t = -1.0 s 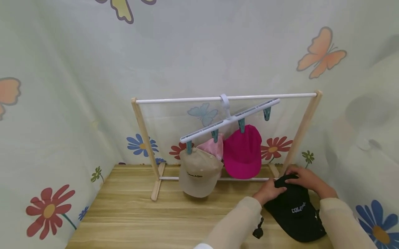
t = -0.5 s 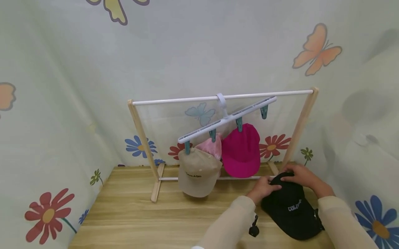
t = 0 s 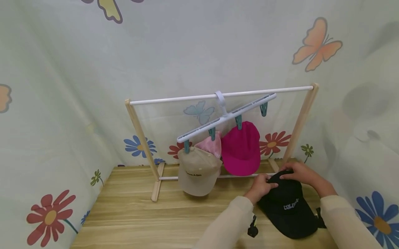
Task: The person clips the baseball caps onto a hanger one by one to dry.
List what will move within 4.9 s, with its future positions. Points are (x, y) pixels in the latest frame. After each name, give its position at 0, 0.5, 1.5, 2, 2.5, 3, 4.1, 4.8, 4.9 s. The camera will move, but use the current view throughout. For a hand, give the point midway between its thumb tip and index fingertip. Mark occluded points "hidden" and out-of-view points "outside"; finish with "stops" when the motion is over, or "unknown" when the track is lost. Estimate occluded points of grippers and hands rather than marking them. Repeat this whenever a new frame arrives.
black baseball cap: (287, 204) (284, 202) (277, 190) (273, 185) (272, 187) (269, 186) (270, 183) (270, 180) (270, 178)
left hand: (276, 181) (274, 179) (272, 171) (271, 166) (271, 168) (269, 169) (269, 163) (269, 158) (268, 156)
right hand: (279, 173) (281, 171) (280, 163) (280, 158) (279, 160) (277, 160) (279, 154) (280, 150) (280, 149)

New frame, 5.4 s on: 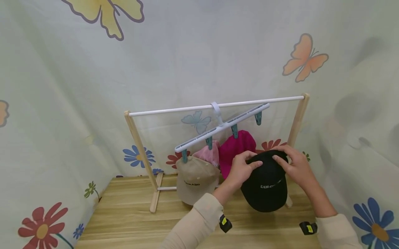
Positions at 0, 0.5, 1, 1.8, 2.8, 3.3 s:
black baseball cap: (266, 181) (269, 177) (268, 172) (268, 167) (270, 166) (272, 169)
left hand: (262, 158) (264, 153) (265, 149) (267, 144) (258, 126) (259, 117)
right hand: (274, 152) (275, 147) (276, 144) (279, 138) (281, 138) (282, 141)

